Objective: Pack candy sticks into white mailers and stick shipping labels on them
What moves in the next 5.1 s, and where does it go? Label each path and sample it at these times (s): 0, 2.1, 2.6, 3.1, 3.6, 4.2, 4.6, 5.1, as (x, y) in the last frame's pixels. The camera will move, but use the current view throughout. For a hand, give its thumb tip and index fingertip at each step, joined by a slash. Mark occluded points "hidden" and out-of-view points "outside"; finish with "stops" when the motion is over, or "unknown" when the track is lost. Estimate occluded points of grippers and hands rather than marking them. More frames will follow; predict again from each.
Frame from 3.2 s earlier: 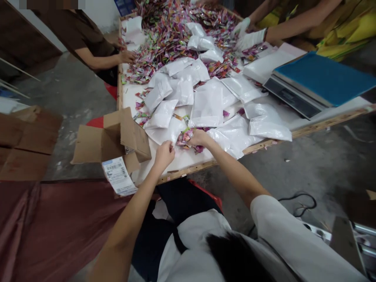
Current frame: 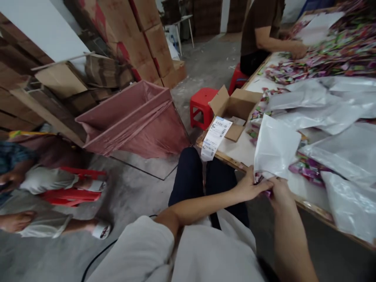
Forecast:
white mailer: (275, 147) hidden hidden (250, 155) (250, 157) (251, 157) (245, 159) (247, 160)

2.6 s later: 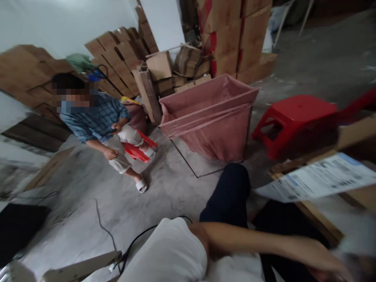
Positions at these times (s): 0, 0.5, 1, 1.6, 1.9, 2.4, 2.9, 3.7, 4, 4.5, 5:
left hand: (353, 264)/(338, 269) (339, 262)/(329, 258) (338, 233)/(334, 238) (331, 233)/(326, 236) (316, 222)/(312, 224) (339, 247)/(361, 255) (331, 245)/(351, 255) (324, 248)/(337, 254) (350, 226)/(328, 228) outside (294, 179)/(285, 168)

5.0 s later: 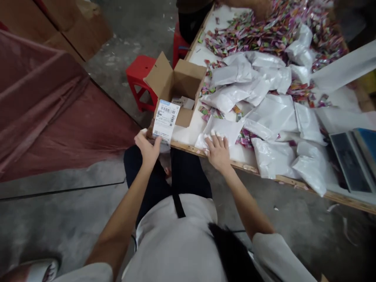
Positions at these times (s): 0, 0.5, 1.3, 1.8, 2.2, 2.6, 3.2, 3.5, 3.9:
white mailer: (274, 159) (274, 159) (274, 159) (274, 159) (274, 159) (252, 143) (239, 164) stops
strip of shipping labels: (165, 122) (171, 141) (163, 118) (163, 126) (164, 127) (176, 129) (180, 131) (168, 123) (173, 131)
shipping label: hidden (168, 160) (215, 162) (214, 140) (217, 136) stops
shipping label: hidden hidden hidden (165, 132) (167, 131) (178, 137) (183, 144) (302, 167) (242, 148)
shipping label: hidden hidden hidden hidden hidden hidden (171, 109) (167, 136) (172, 145)
left hand: (160, 137)/(152, 133) (168, 140)/(166, 139) (172, 132)/(169, 131) (172, 133)/(168, 131) (174, 134)/(170, 131) (184, 142)/(180, 138) (189, 143)/(187, 141) (182, 142)/(179, 143) (188, 145)/(183, 143)
right hand: (209, 147)/(209, 137) (175, 149)/(185, 138) (257, 148)/(243, 147) (208, 133)/(206, 125) (226, 140)/(232, 129) (245, 154)/(253, 146) (196, 162)/(193, 164) (298, 150)/(298, 153) (238, 147)/(247, 136)

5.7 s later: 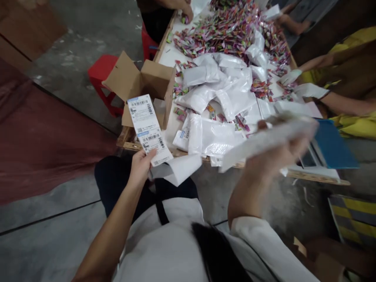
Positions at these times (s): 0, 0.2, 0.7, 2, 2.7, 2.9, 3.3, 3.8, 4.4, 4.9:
white mailer: (275, 154) (275, 154) (278, 151) (221, 136) stops
white mailer: (250, 110) (250, 110) (250, 110) (250, 110) (250, 110) (250, 110) (247, 108) (271, 132) (256, 161) (256, 161)
strip of shipping labels: (149, 133) (149, 135) (149, 135) (146, 139) (151, 148) (149, 147) (152, 145) (155, 140) (166, 156) (162, 154)
shipping label: (267, 141) (198, 136) stops
shipping label: (155, 147) (154, 149) (157, 151) (154, 153) (209, 134) (208, 136) (219, 133) stops
shipping label: (143, 114) (141, 114) (142, 113) (134, 116) (158, 161) (157, 160) (158, 159) (160, 159) (169, 173) (169, 166)
left hand: (159, 150)/(156, 150) (156, 151)/(155, 151) (159, 153)/(154, 150) (160, 150)/(159, 146) (167, 166)/(164, 158) (167, 162)/(165, 156) (168, 156)/(165, 152) (172, 160)/(169, 155) (175, 180)/(175, 168) (171, 158)/(170, 152)
right hand: (263, 129)/(262, 126) (204, 122)/(212, 116) (254, 143)/(264, 134) (170, 165)/(167, 165) (206, 119)/(212, 110) (203, 136)/(207, 121) (226, 110)/(232, 100) (271, 135)/(272, 128) (179, 163)/(181, 145) (182, 166)/(178, 167)

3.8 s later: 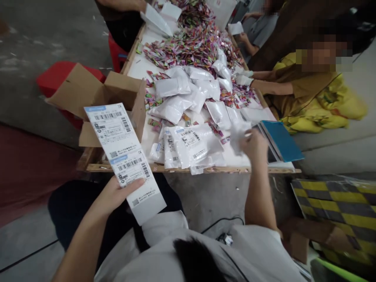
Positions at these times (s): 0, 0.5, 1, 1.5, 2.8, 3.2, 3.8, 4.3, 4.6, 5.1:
white mailer: (240, 137) (233, 168) stops
white mailer: (219, 114) (219, 114) (219, 114) (219, 114) hidden hidden (219, 149) (226, 154) stops
strip of shipping labels: (125, 161) (139, 177) (134, 175) (129, 173) (136, 169) (133, 172) (129, 178) (127, 177) (124, 174) (124, 171)
shipping label: (135, 179) (144, 196) (144, 187) (290, 154) hidden (229, 163) stops
left hand: (146, 180)/(144, 173) (151, 203)/(151, 187) (144, 179)/(145, 170) (140, 171)/(136, 166) (147, 170)/(142, 167) (133, 166)/(135, 166) (115, 167)/(126, 178) (110, 170)/(123, 182) (102, 173)/(126, 176) (128, 193)/(129, 185)
right hand: (240, 140)/(240, 134) (154, 183)/(155, 162) (159, 185)/(153, 187) (281, 152)/(281, 154) unknown

